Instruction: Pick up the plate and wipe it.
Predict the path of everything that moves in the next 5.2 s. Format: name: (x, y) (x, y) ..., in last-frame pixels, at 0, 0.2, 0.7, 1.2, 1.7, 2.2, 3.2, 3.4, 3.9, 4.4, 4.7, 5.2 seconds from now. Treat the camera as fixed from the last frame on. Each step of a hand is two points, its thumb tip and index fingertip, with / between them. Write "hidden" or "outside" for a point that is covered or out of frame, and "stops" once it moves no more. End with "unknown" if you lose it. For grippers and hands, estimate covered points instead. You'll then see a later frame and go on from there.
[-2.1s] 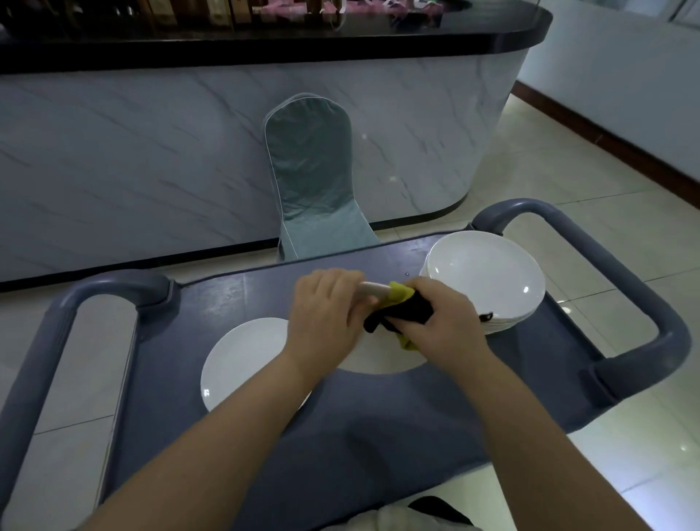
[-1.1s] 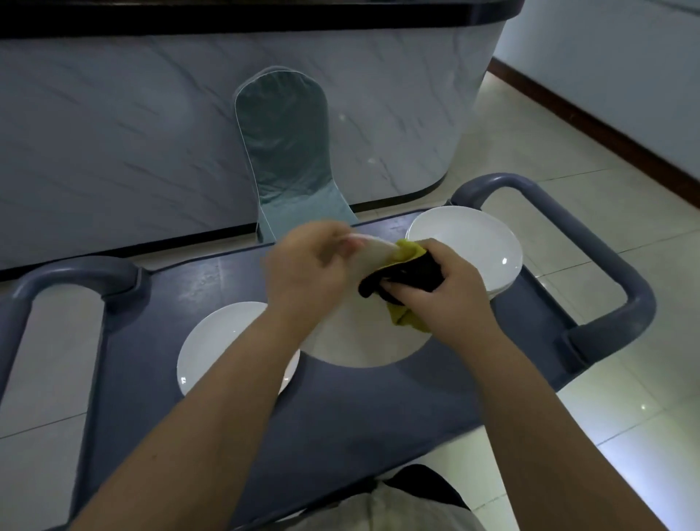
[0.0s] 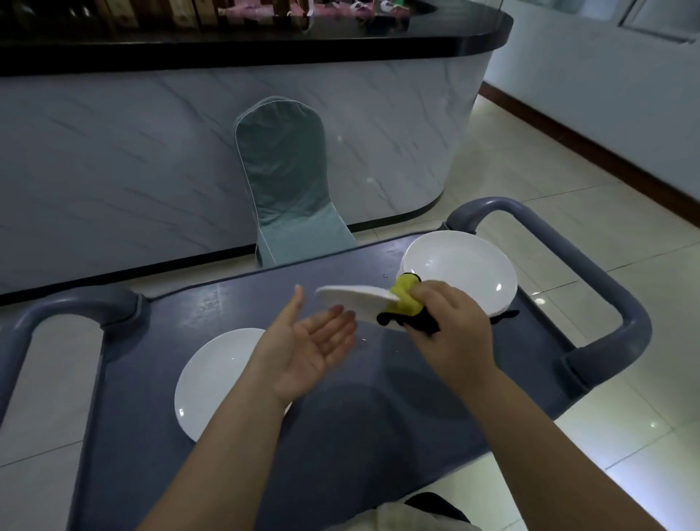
white plate: (361, 299) (351, 320) (362, 311) (367, 323) (380, 326) (375, 333) (338, 329) (339, 347) (304, 331) (299, 310) (318, 324) (320, 338)
yellow and black cloth: (409, 304) (384, 314) (428, 272) (384, 282) (402, 294) (359, 299) (300, 314) (342, 278) (364, 287) (327, 342) (383, 306) (378, 326)
left hand: (308, 288)/(342, 312) (325, 314)/(334, 315) (331, 337)/(335, 318) (343, 355)/(342, 331) (363, 365)/(357, 338) (345, 360)/(345, 337) (318, 371)/(314, 338) (319, 383)/(316, 358) (272, 359)/(269, 338) (290, 336)/(285, 322) (294, 349)/(290, 326) (298, 368)/(293, 340)
right hand: (404, 313)/(411, 293) (387, 326)/(381, 307) (411, 270)/(426, 242) (369, 288)/(376, 256) (382, 306)/(391, 274) (352, 318)/(350, 288) (298, 342)/(285, 321) (334, 287)/(329, 259) (357, 288)/(353, 265) (321, 367)/(313, 338) (375, 308)/(373, 286) (375, 334)/(368, 308)

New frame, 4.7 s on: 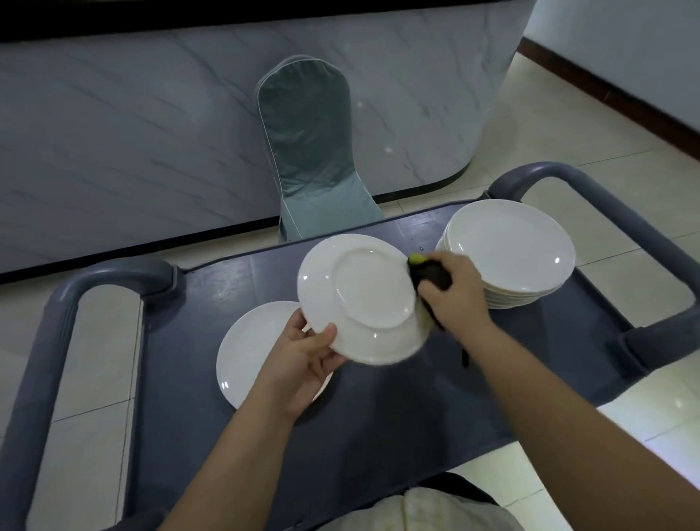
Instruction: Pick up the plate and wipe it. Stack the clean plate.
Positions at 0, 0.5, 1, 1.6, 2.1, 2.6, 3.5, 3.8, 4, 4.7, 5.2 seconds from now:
white plate: (365, 299) (368, 314) (360, 296) (386, 283) (467, 165) (509, 204) (502, 245) (508, 248) stops
white plate: (268, 355) (268, 355) (268, 355) (268, 355) (268, 355) (268, 355) (268, 355) (268, 355) (268, 355) (272, 360) (257, 378)
yellow and black cloth: (430, 281) (426, 302) (421, 301) (410, 260) (579, 275) (638, 302) (574, 283) (444, 283) (365, 317) (327, 341) (358, 331)
left hand: (340, 325)/(335, 301) (346, 344)/(338, 315) (339, 330)/(331, 305) (372, 307)/(367, 280) (456, 166)/(467, 164) (505, 225)/(531, 219) (497, 287)/(490, 272) (382, 292)/(371, 290) (291, 356)/(286, 350) (244, 405)/(244, 411) (238, 409)/(207, 387)
right hand: (422, 283)/(418, 259) (422, 310)/(415, 283) (421, 312)/(410, 282) (402, 284)/(396, 251) (568, 280)/(567, 247) (634, 298)/(624, 266) (567, 282)/(563, 249) (441, 285)/(425, 258) (365, 322)/(343, 301) (327, 341)/(302, 323) (352, 331)/(334, 315)

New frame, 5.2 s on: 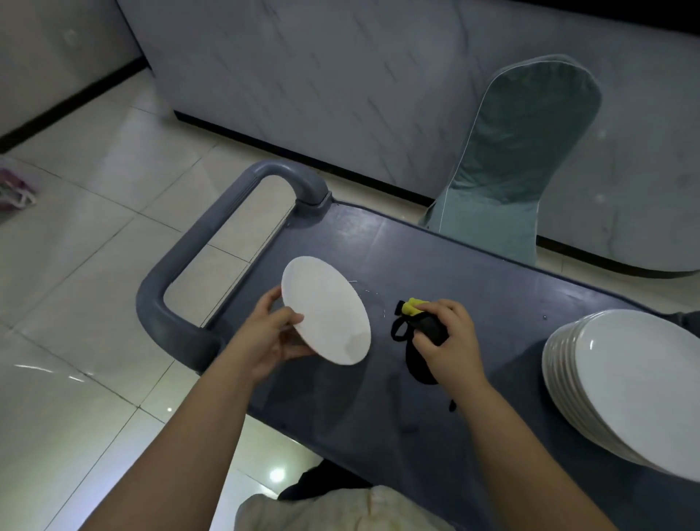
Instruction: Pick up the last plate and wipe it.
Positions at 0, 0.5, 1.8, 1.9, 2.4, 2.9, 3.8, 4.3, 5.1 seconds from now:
white plate: (326, 310) (320, 315) (441, 344) (445, 354) (469, 362) (468, 357) (499, 347) (491, 303) (475, 354)
yellow and black cloth: (422, 337) (429, 347) (425, 369) (478, 378) (504, 367) (518, 351) (536, 353) (568, 366) (536, 343)
left hand: (301, 320)/(294, 290) (283, 349)/(272, 300) (405, 399)/(396, 329) (409, 411)/(401, 338) (442, 425)/(427, 340) (428, 418)/(423, 345) (465, 415)/(448, 328) (435, 297)/(441, 272) (504, 305)/(473, 311)
right hand: (418, 334)/(412, 310) (422, 338)/(431, 311) (428, 412)/(413, 377) (476, 414)/(459, 376) (501, 397)/(489, 355) (519, 377)/(503, 335) (532, 382)/(525, 339) (578, 393)/(568, 350) (510, 372)/(560, 289)

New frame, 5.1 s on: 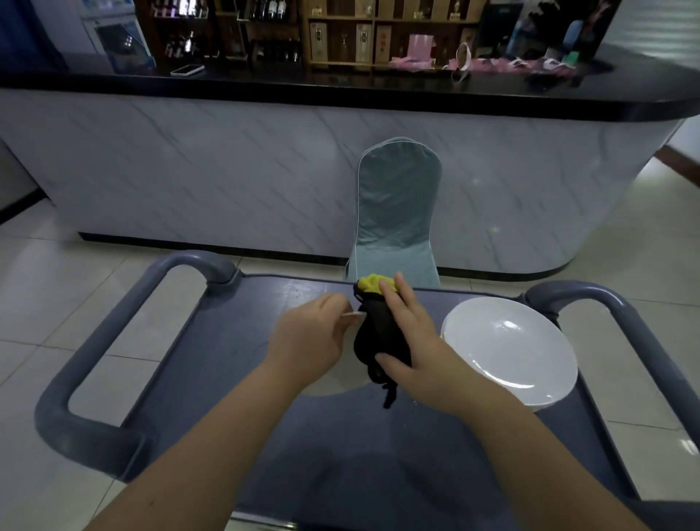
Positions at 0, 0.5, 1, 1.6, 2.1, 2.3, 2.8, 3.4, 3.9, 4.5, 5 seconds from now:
white plate: (345, 353) (339, 336) (367, 354) (375, 325) (370, 287) (367, 308) (379, 298) (382, 330) (378, 321) (380, 308) (372, 289)
yellow and black cloth: (378, 328) (364, 314) (390, 327) (419, 321) (416, 269) (418, 312) (419, 276) (406, 308) (426, 333) (421, 345) (344, 313)
left hand: (352, 309)/(336, 321) (328, 295)/(320, 303) (353, 307)/(348, 302) (338, 285)/(333, 291) (361, 215)/(360, 230) (310, 271)/(316, 285) (391, 239)/(392, 244) (391, 288)/(393, 292) (325, 300)/(333, 303) (356, 313)/(364, 313) (355, 340)/(357, 308)
right hand: (373, 358)/(376, 285) (344, 335)/(350, 280) (374, 331)/(388, 300) (405, 318)/(426, 296) (399, 274)/(424, 234) (402, 300)/(432, 286) (405, 281)/(431, 244) (392, 312)/(404, 284) (414, 323)/(437, 310) (406, 347)/(413, 312) (346, 330)/(349, 275)

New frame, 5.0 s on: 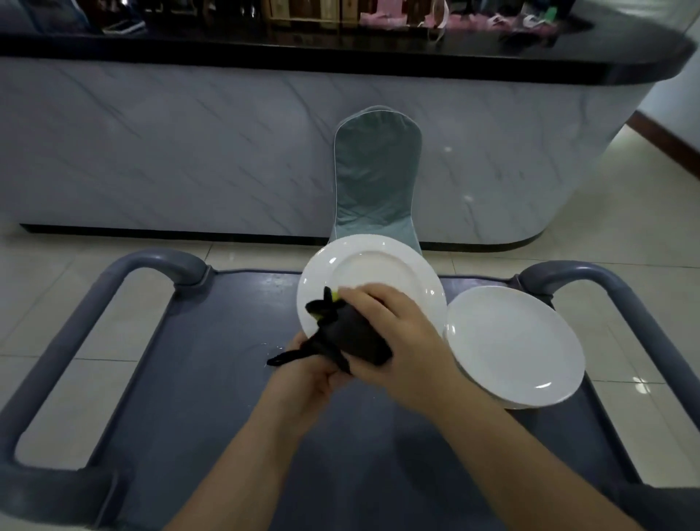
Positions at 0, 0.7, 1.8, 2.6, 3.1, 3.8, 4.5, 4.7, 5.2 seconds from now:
white plate: (371, 298) (377, 315) (378, 355) (381, 366) (359, 345) (359, 327) (373, 329) (371, 290) (515, 260)
yellow and black cloth: (342, 332) (419, 296) (405, 307) (377, 275) (431, 314) (435, 344) (391, 296) (427, 338) (634, 434)
left hand: (355, 359)/(354, 320) (357, 367)/(357, 338) (343, 393)/(345, 356) (357, 401)/(349, 365) (324, 376)/(324, 350) (337, 355)/(338, 333) (345, 358)/(345, 332) (335, 321)/(340, 302) (477, 257)/(490, 250)
right hand: (345, 351)/(345, 287) (410, 308)/(428, 262) (388, 301)/(399, 254) (355, 284)/(370, 249) (408, 313)/(427, 281) (406, 347)/(428, 319) (365, 305)/(382, 270) (399, 357)/(408, 319) (593, 421)/(630, 396)

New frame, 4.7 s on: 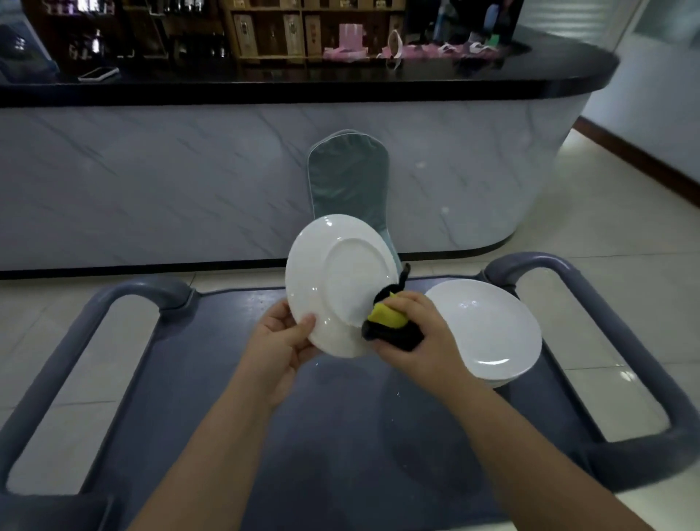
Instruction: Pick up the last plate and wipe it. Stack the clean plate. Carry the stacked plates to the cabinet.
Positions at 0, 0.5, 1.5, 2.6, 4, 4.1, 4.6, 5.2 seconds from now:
white plate: (342, 286) (465, 249) (484, 318) (486, 320) (424, 292) (383, 299) outside hidden
yellow and black cloth: (393, 320) (578, 386) (506, 456) (506, 456) (506, 456) (506, 456) hidden hidden
stack of white plates: (483, 333) (483, 333) (483, 333) (488, 324) (427, 297) (385, 304) outside hidden
left hand: (313, 316)/(316, 298) (433, 250)/(444, 243) (469, 335)/(470, 328) (452, 295)/(435, 299) (376, 305)/(370, 280) (336, 319)/(327, 291) outside unknown
right hand: (372, 341)/(377, 307) (545, 381)/(572, 355) (528, 391)/(532, 388) (528, 348)/(531, 341) (474, 304)/(472, 299) (432, 303)/(431, 297) (102, 496)/(107, 478) unknown

